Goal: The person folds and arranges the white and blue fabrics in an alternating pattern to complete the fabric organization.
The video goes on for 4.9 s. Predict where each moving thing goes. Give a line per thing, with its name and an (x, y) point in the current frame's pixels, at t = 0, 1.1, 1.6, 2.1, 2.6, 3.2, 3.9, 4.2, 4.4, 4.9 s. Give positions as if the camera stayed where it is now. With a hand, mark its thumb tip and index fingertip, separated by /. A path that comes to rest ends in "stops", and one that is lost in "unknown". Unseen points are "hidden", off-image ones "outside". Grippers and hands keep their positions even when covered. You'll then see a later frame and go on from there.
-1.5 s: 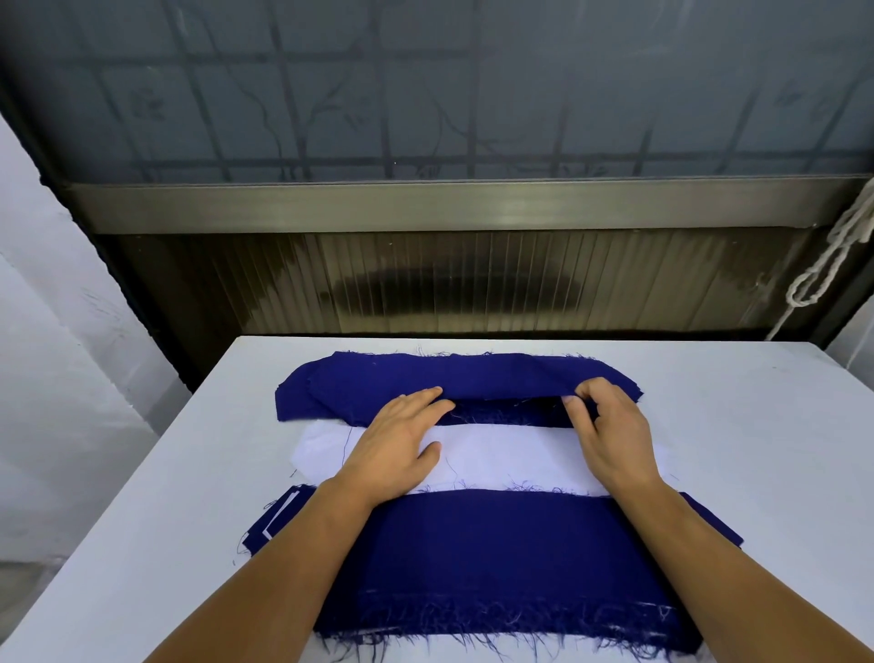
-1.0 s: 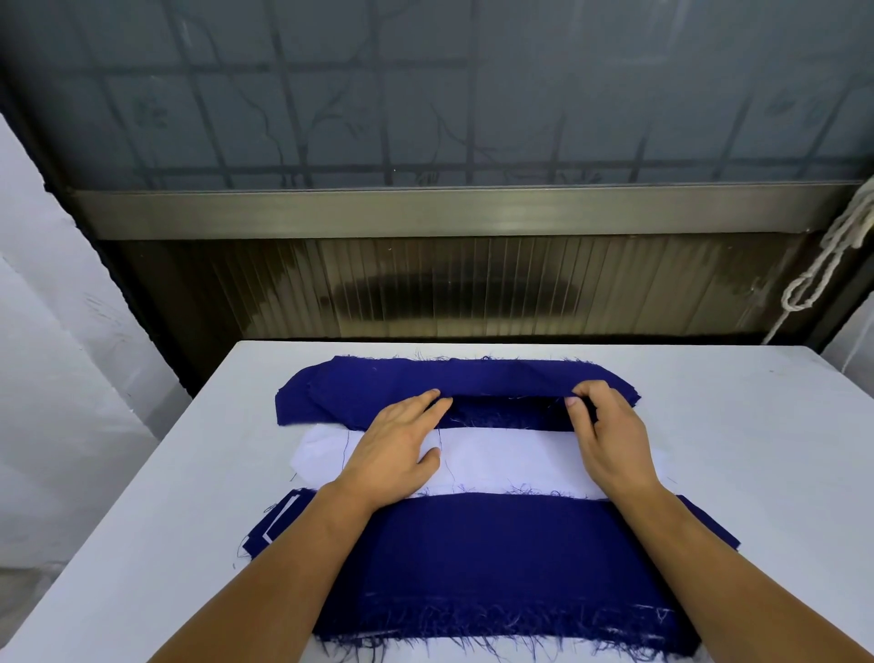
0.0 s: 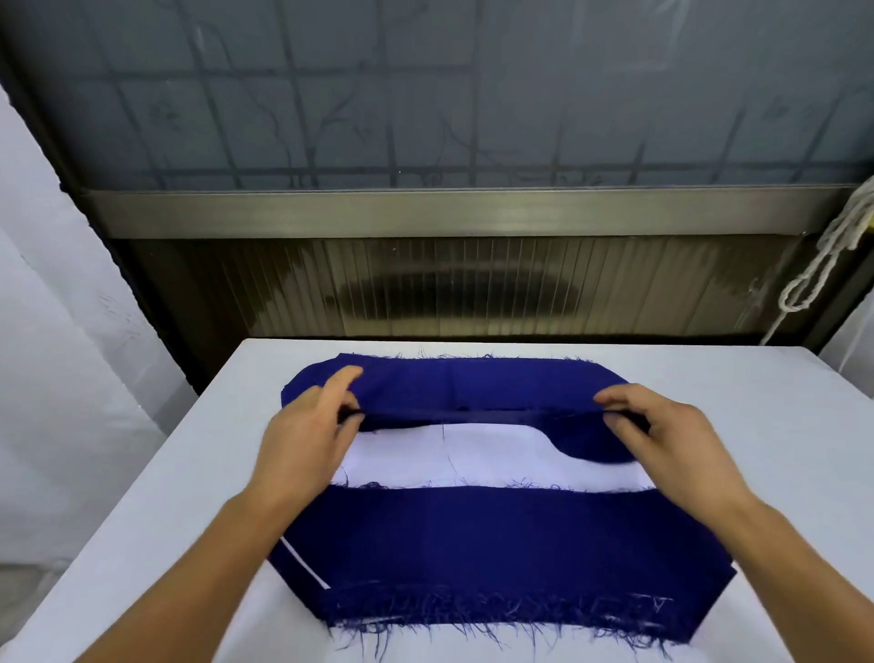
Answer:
blue fabric piece: (478, 417) (495, 539) stops
left hand: (356, 416)/(359, 381) (342, 556)/(348, 562) (320, 558)/(320, 564) (454, 488)/(428, 497) (402, 473)/(406, 462) (465, 473)/(480, 452) (454, 454)/(456, 462) (442, 450)/(445, 465) (438, 451)/(443, 467) (429, 453)/(437, 437)
right hand: (609, 417)/(594, 405) (686, 552)/(644, 531) (659, 570)/(627, 553) (548, 499)/(553, 512) (593, 476)/(608, 497) (544, 455)/(546, 465) (551, 438)/(563, 466) (549, 440)/(558, 467) (550, 439)/(549, 456) (552, 437)/(555, 455)

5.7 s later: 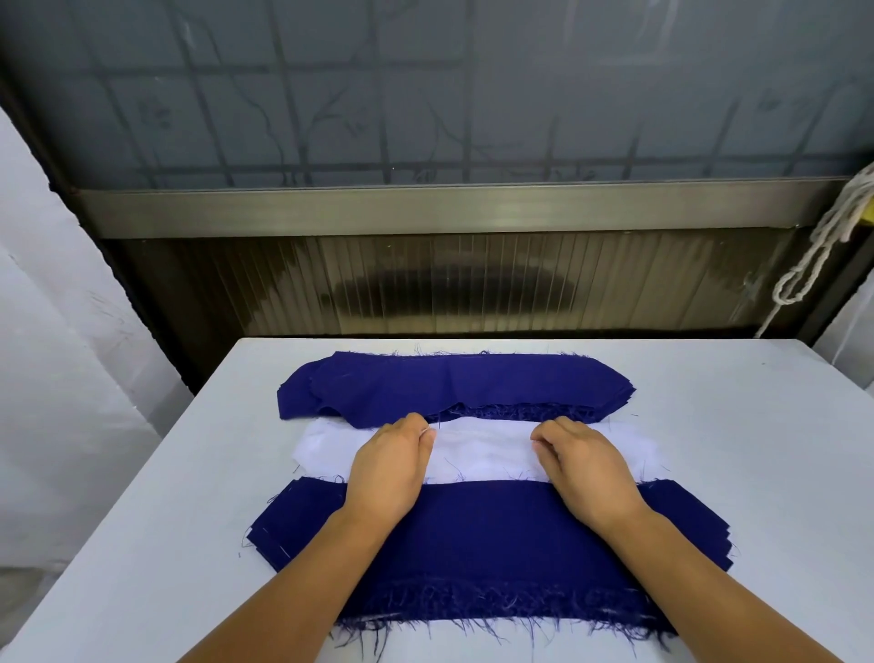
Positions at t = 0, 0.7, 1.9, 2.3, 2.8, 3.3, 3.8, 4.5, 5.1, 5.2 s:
white fabric piece: (481, 447) (477, 431) (489, 526) stops
left hand: (428, 424)/(421, 437) (348, 429)/(366, 423) (320, 542)/(333, 545) (317, 557)/(331, 558) (433, 447)/(432, 449) (480, 454)/(483, 439) (494, 459)/(480, 438) (476, 451)/(483, 442) (435, 455)/(440, 447) (416, 458)/(423, 450)
right hand: (541, 440)/(536, 441) (598, 427)/(586, 432) (641, 557)/(622, 552) (642, 581)/(622, 567) (557, 441)/(551, 442) (526, 453)/(531, 455) (553, 465)/(545, 456) (531, 452)/(530, 446) (555, 448)/(558, 453) (558, 449)/(561, 456)

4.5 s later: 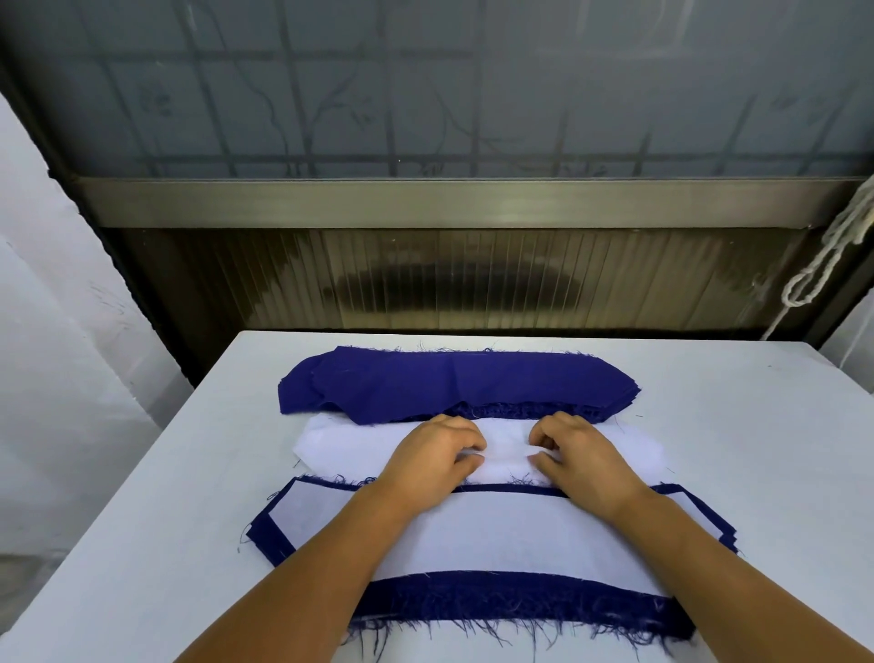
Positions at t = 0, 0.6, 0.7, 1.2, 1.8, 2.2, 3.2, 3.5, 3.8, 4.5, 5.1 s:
white fabric piece: (494, 451) (488, 451) (486, 451) (485, 438) (486, 488) (488, 529) stops
left hand: (479, 450)/(486, 440) (437, 453)/(442, 445) (418, 456)/(425, 448) (362, 432)/(371, 428) (328, 510)/(342, 504) (323, 554)/(338, 549) (389, 473)/(368, 495) (399, 442)/(398, 432) (425, 404)/(418, 367) (403, 421)/(413, 412) (397, 396)/(402, 384)
right hand: (534, 451)/(533, 445) (559, 448)/(561, 453) (561, 449)/(565, 456) (593, 438)/(586, 445) (619, 508)/(611, 515) (622, 557)/(610, 550) (637, 495)/(641, 507) (603, 443)/(598, 444) (553, 406)/(547, 376) (558, 401)/(554, 399) (568, 398)/(556, 388)

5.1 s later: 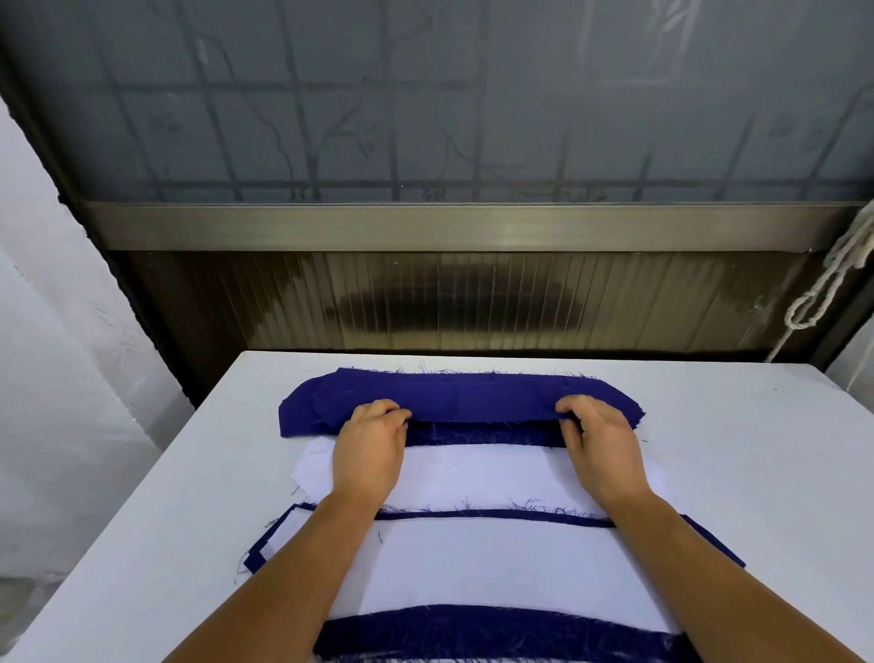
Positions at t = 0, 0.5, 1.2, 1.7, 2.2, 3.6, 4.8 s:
blue fabric piece: (477, 399) (484, 443) (496, 451) (495, 559) stops
left hand: (399, 420)/(404, 407) (368, 421)/(381, 411) (357, 451)/(367, 450) (359, 584)/(371, 574) (362, 596)/(373, 582) (403, 486)/(409, 485) (393, 429)/(402, 432)
right hand: (571, 423)/(559, 412) (596, 437)/(586, 434) (655, 463)/(638, 460) (646, 594)/(631, 586) (640, 612)/(632, 605) (592, 505)/(611, 526) (576, 419)/(569, 421)

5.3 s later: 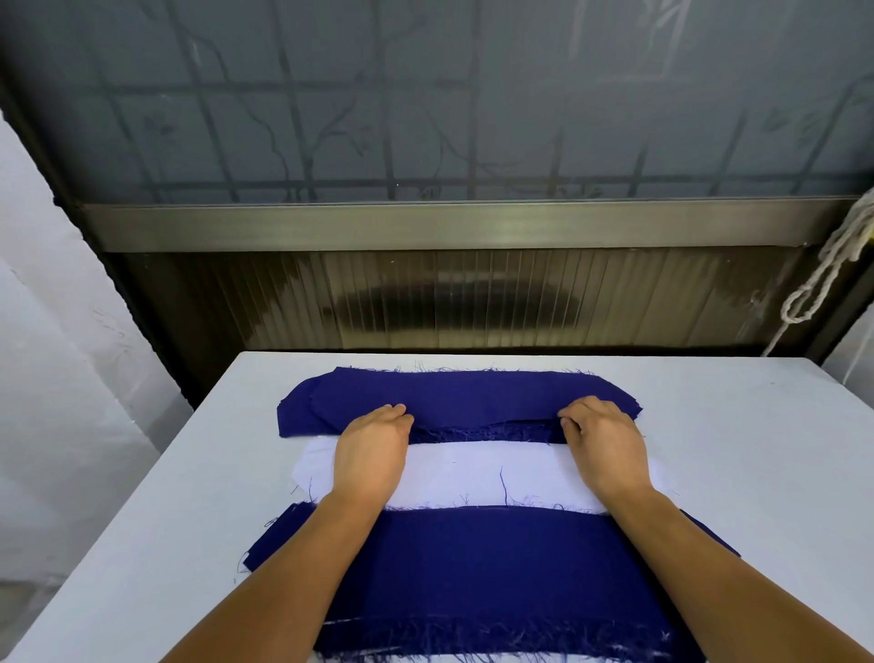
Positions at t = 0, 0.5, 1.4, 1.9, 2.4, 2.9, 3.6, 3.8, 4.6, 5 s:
blue fabric piece: (475, 398) (474, 398) (475, 397) (476, 398) (491, 484) (488, 448) (496, 561) stops
left hand: (388, 460)/(400, 447) (409, 428)/(410, 407) (428, 421)/(422, 400) (391, 419)/(398, 406) (359, 463)/(365, 464) (333, 453)/(331, 464) (341, 592)/(348, 602) (343, 593)/(351, 597) (338, 611)/(352, 612) (376, 551)/(348, 578)
right hand: (572, 420)/(563, 416) (570, 423)/(563, 421) (557, 417)/(566, 431) (533, 454)/(557, 450) (620, 491)/(610, 494) (663, 449)/(638, 447) (669, 613)/(631, 588) (672, 614)/(630, 589) (673, 609)/(641, 588) (639, 548)/(640, 561)

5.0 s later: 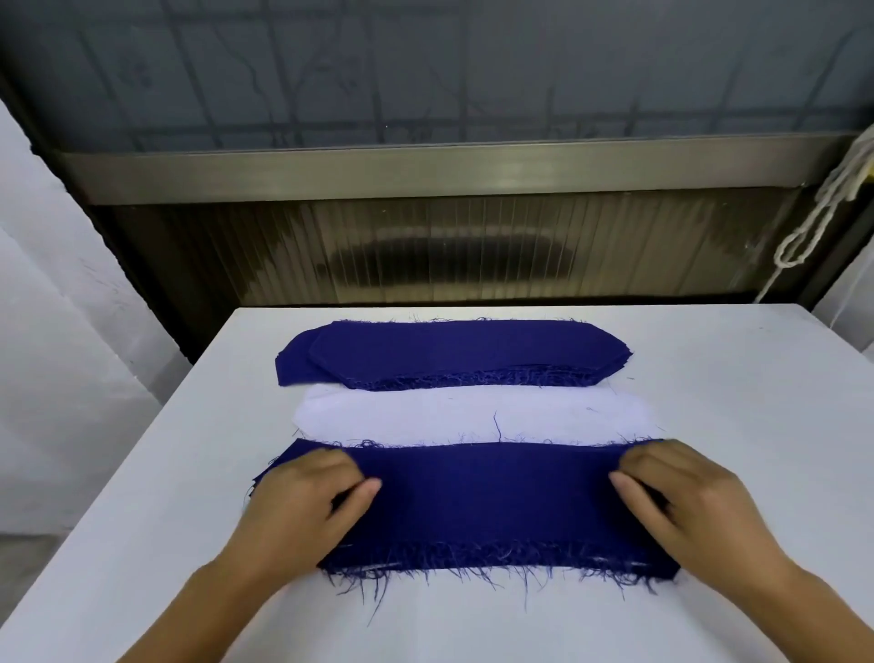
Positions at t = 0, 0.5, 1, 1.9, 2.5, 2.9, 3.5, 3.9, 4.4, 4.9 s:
white fabric piece: (478, 414) (478, 414) (481, 411) (482, 410) (481, 407) (481, 408) (484, 430) (472, 389) (479, 481) (484, 486)
left hand: (373, 477)/(348, 503) (389, 429)/(388, 420) (449, 430)/(446, 411) (435, 397)/(434, 408) (434, 405)/(432, 411) (429, 403)/(431, 412) (336, 413)/(355, 410) (322, 399)/(341, 388) (330, 503)/(355, 493) (346, 518)/(362, 502)
right hand: (621, 468)/(622, 483) (598, 436)/(608, 450) (542, 416)/(551, 419) (543, 393)/(567, 413) (536, 406)/(537, 410) (549, 395)/(537, 392) (596, 410)/(591, 417) (612, 378)/(599, 379) (623, 510)/(601, 500) (617, 515)/(612, 510)

